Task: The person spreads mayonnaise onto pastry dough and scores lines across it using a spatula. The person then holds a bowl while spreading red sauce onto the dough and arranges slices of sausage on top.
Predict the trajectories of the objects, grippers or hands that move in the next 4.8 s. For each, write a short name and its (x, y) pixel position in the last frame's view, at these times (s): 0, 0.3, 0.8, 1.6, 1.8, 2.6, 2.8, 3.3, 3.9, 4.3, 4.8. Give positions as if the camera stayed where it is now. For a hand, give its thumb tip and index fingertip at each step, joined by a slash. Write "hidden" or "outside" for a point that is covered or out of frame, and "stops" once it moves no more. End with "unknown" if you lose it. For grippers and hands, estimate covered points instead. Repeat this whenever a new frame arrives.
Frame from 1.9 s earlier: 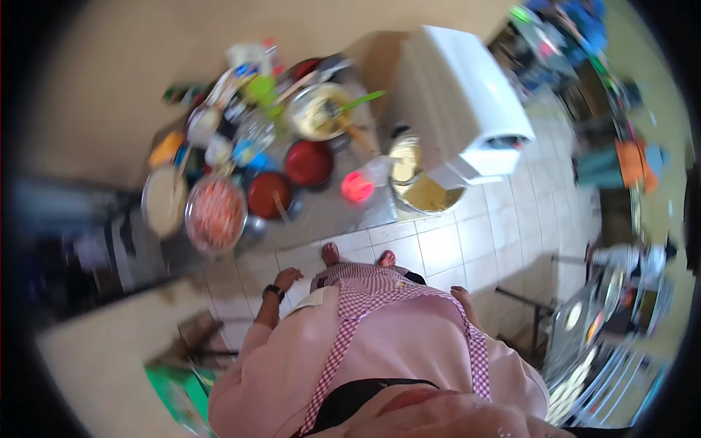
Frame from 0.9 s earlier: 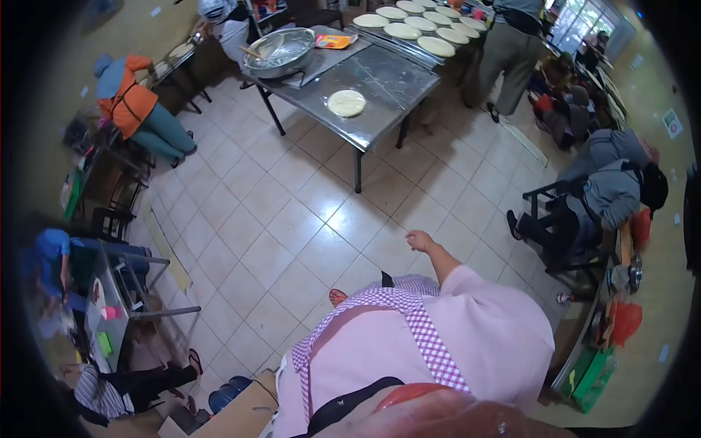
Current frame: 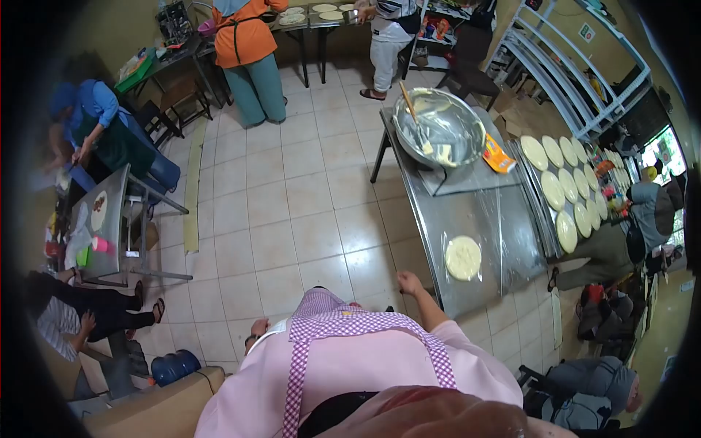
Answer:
left hand: (270, 316)/(271, 316) (245, 227)/(244, 225) (265, 111)/(265, 113) (351, 52)/(348, 55) (403, 41)/(402, 45) (435, 21)/(435, 22) (433, 18)/(433, 20) (433, 19)/(431, 20) (428, 35)/(426, 37) (415, 32)/(402, 28) (408, 29)/(395, 29)
right hand: (396, 277)/(397, 276) (345, 188)/(343, 185) (369, 71)/(367, 70) (437, 55)/(434, 57) (462, 55)/(458, 56) (463, 32)/(461, 32) (464, 28)/(462, 29) (453, 20)/(451, 21) (457, 22)/(455, 22) (449, 35)/(447, 36) (447, 51)/(445, 53)

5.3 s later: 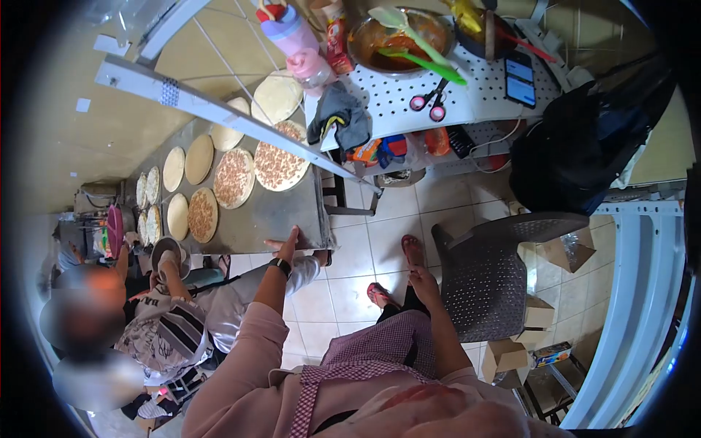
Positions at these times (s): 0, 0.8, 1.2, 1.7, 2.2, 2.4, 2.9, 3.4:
left hand: (296, 227)/(264, 245) (298, 227)/(265, 238) (300, 231)/(273, 241) (301, 234)/(266, 248) (296, 238)/(271, 242) (298, 237)/(270, 242) (300, 237)/(266, 241) (322, 357)/(327, 355)
right hand: (409, 275)/(408, 268) (453, 230)/(451, 218) (460, 221)/(455, 214) (468, 225)/(458, 222) (466, 230)/(458, 230) (463, 232)/(457, 236) (464, 240)/(461, 244) (414, 281)/(413, 278)

